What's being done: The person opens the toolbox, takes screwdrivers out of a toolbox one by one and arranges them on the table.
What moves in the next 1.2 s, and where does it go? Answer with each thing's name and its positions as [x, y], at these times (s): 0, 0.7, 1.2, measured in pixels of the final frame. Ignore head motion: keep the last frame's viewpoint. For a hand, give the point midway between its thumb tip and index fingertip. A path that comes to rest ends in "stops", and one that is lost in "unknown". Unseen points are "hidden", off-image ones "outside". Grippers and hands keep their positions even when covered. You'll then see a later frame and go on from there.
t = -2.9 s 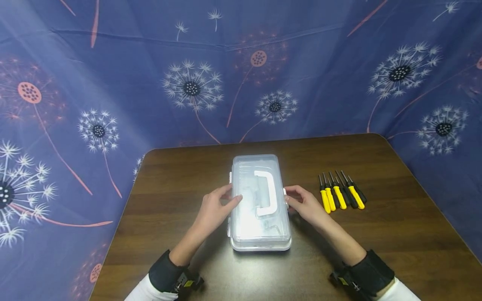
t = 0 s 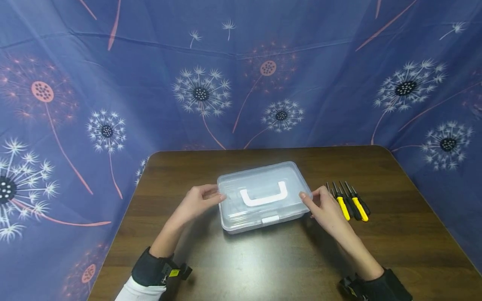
clear plastic toolbox with white handle: [264, 197] [262, 177] [261, 164]
left hand: [226, 194] [233, 176] [233, 163]
right hand: [312, 198] [307, 181] [303, 168]

